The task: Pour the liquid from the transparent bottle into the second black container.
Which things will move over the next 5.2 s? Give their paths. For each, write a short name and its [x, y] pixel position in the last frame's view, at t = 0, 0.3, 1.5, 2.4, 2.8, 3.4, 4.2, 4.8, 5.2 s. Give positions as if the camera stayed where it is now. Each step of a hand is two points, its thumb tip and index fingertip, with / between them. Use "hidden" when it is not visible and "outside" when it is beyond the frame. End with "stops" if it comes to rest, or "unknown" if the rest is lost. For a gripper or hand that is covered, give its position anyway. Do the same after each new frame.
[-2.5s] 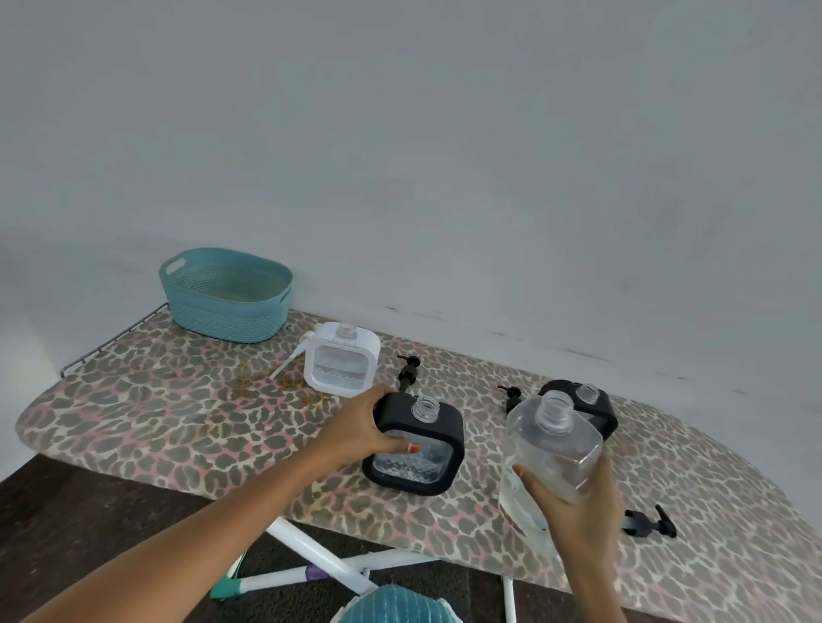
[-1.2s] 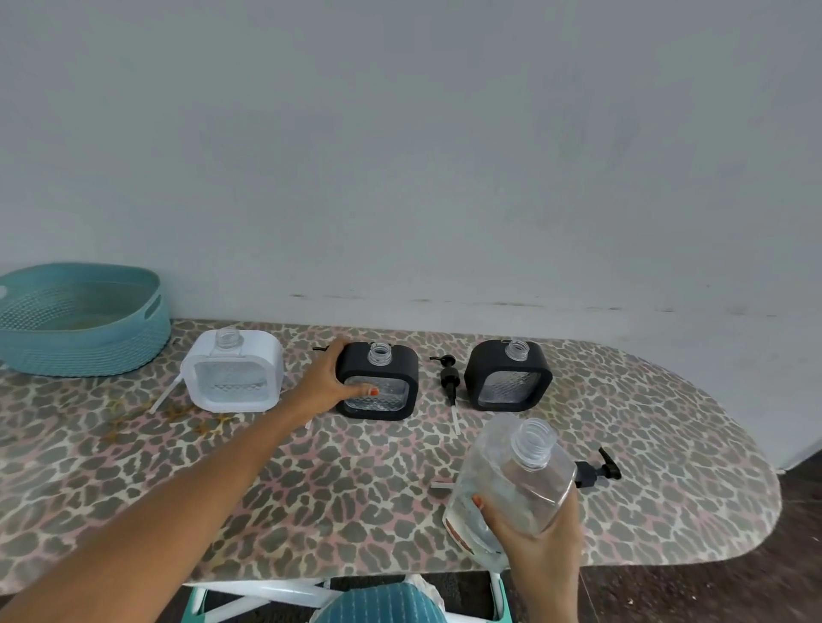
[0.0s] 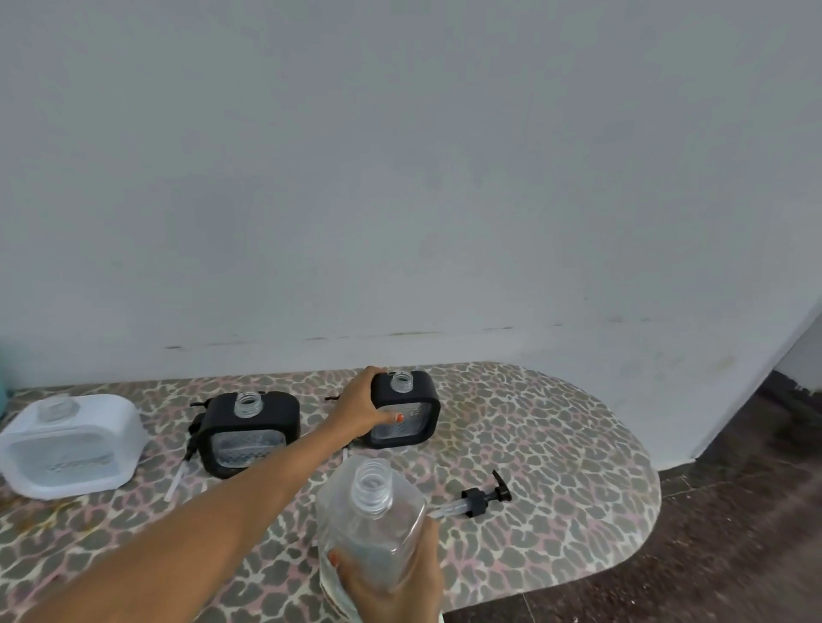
black square dispenser container: [401, 409] [400, 405] [69, 588] outside outside outside outside stops
transparent plastic bottle: [370, 540] [371, 537] [327, 544] [256, 458] [264, 449] [266, 441] [277, 434] [280, 435] [283, 430]
left hand: [402, 416]/[387, 376] [400, 412]/[386, 373] [99, 579]/[85, 506] outside/[88, 537] outside/[95, 533] [87, 619]/[100, 533] [95, 620]/[107, 530] stops
right hand: [324, 565]/[398, 486] [320, 579]/[401, 490] [274, 567]/[348, 522] [255, 493]/[225, 434] [270, 483]/[222, 430] [273, 475]/[221, 424] [289, 458]/[243, 416] [296, 459]/[235, 416] [300, 455]/[244, 412]

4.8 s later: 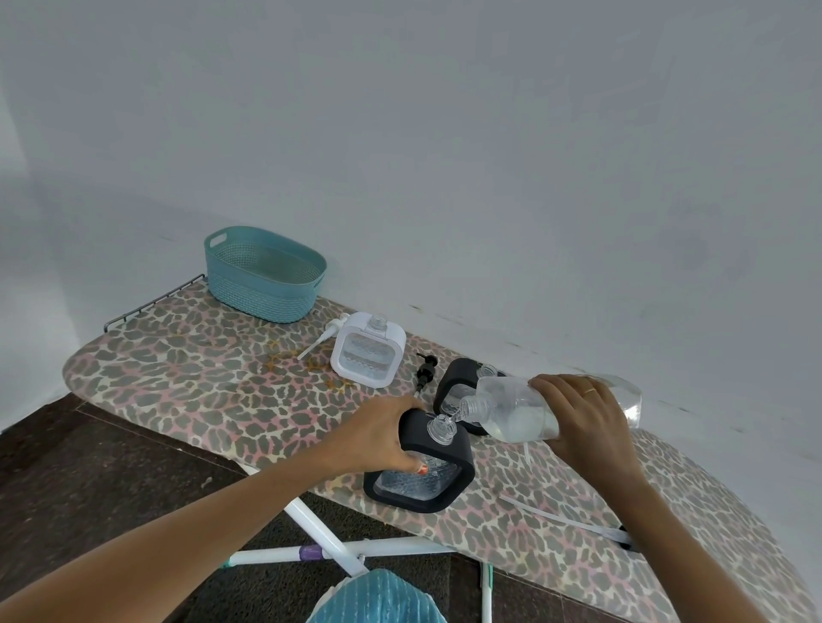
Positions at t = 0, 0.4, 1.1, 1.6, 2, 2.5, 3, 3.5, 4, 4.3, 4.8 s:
transparent plastic bottle: [551, 409] [553, 406] [559, 407] [561, 408] [561, 408] [561, 408] [563, 407] [564, 407] stops
right hand: [544, 430]/[536, 383] [549, 429]/[540, 383] [552, 427]/[546, 383] [556, 427]/[548, 383] [558, 429]/[547, 386] [558, 430]/[547, 386] [557, 427]/[548, 387] [564, 428]/[550, 387] [568, 424]/[551, 387] [573, 428]/[553, 387] [572, 430]/[553, 387]

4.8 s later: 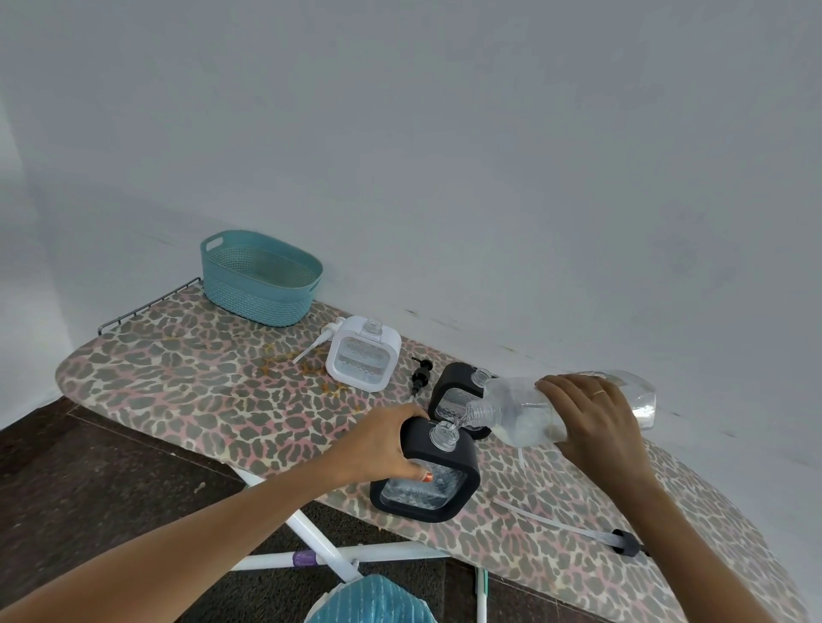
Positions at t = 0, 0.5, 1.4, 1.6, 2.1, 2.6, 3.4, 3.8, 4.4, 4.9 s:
right hand: [565, 434]/[545, 391] [568, 428]/[547, 389] [571, 420]/[550, 388] [572, 426]/[549, 392] [570, 426]/[548, 387] [564, 414]/[545, 385] [572, 406]/[550, 380] [572, 404]/[551, 380] [570, 405]/[546, 383] [572, 397]/[547, 384]

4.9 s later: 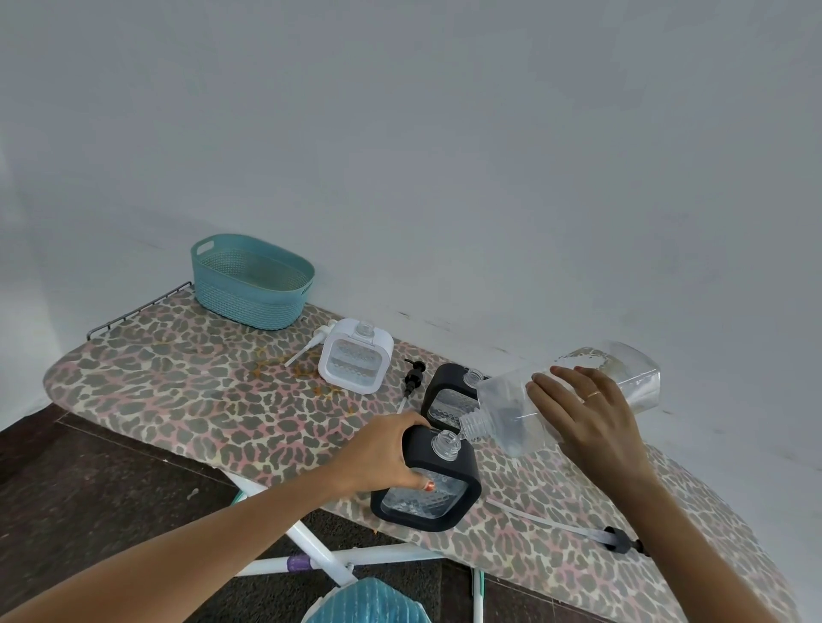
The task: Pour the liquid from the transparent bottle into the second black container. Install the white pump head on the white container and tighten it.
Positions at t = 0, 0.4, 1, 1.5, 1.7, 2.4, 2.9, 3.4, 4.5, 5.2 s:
black square dispenser container: [428, 478] [435, 476] [479, 478] [551, 452] [565, 442] [559, 449] [560, 450] [558, 451] [572, 450] [572, 450]
transparent plastic bottle: [561, 398] [564, 418] [588, 444] [692, 474] [710, 477] [674, 431] [655, 427] [651, 425] [662, 420] hidden
left hand: [432, 484]/[437, 428] [440, 481]/[443, 425] [490, 482]/[488, 424] [569, 452]/[561, 412] [580, 442]/[573, 407] [571, 450]/[570, 416] [569, 450]/[569, 418] [568, 450]/[565, 418] [388, 406]/[400, 387] [260, 378]/[265, 347]
right hand: [561, 396]/[536, 383] [558, 428]/[544, 395] [566, 479]/[607, 433] [645, 480]/[692, 472] [676, 480]/[708, 480] [655, 438]/[685, 419] [641, 437]/[660, 411] [642, 445]/[669, 420] [515, 382]/[520, 367] [344, 301]/[353, 299]

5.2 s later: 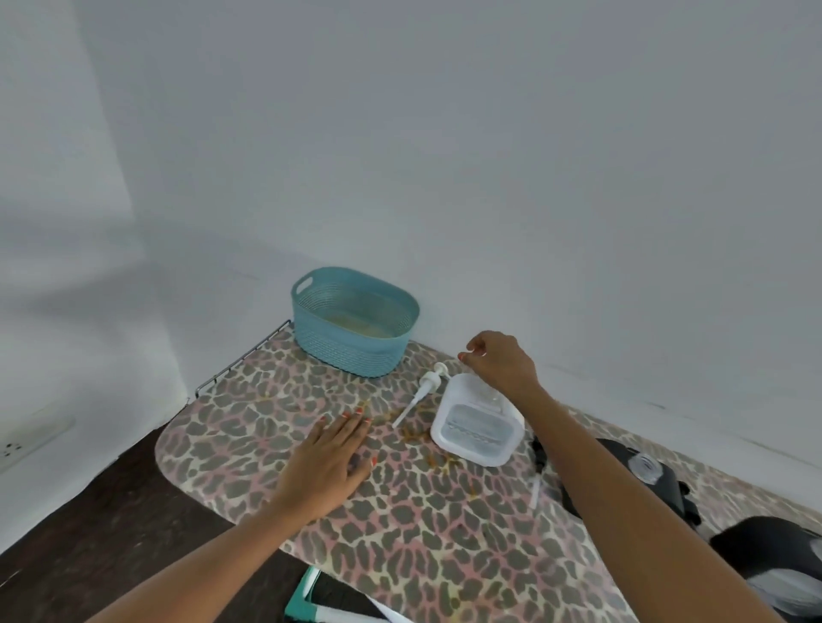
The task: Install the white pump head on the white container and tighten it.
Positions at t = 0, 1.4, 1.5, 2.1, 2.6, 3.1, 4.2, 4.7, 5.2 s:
white pump head: [428, 384] [500, 297] [523, 299] [517, 352] [496, 379] stops
left hand: [372, 461]/[369, 406] [368, 454]/[353, 450] [369, 456]/[355, 456] [501, 416]/[469, 358] [498, 418]/[472, 363] [501, 409]/[474, 364] [494, 410]/[472, 362] [504, 410]/[472, 372] [506, 409]/[470, 372]
right hand: [460, 352]/[469, 348] [490, 279]/[505, 299] [513, 280]/[527, 285] [497, 352]/[513, 339] [481, 384]/[498, 368] [476, 387]/[498, 361] [470, 388]/[497, 377] [478, 393]/[494, 376] [487, 391]/[491, 367]

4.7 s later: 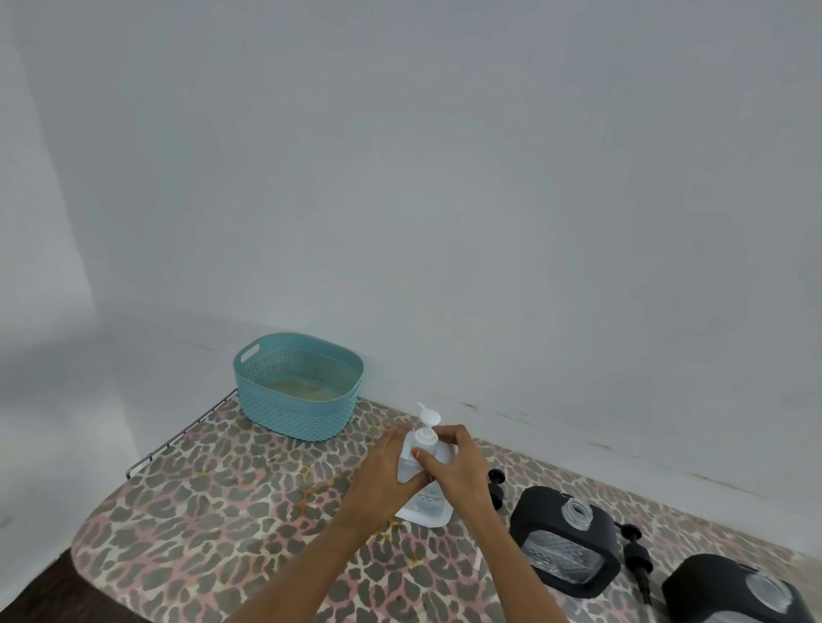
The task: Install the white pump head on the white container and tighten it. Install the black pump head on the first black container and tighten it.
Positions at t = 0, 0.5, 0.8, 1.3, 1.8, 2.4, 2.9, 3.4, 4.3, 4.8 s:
black pump head: [495, 493] [495, 493] [495, 493] [495, 493] [495, 493] [495, 493] [495, 493] [495, 493] [493, 497] [504, 464]
right hand: [414, 450]/[430, 431] [423, 447]/[428, 421] [409, 442]/[433, 430] [413, 443]/[430, 426] [419, 443]/[427, 423] [419, 448]/[424, 426] [411, 434]/[431, 434] [420, 445]/[435, 434] [482, 476]/[495, 482] [491, 447]/[513, 458]

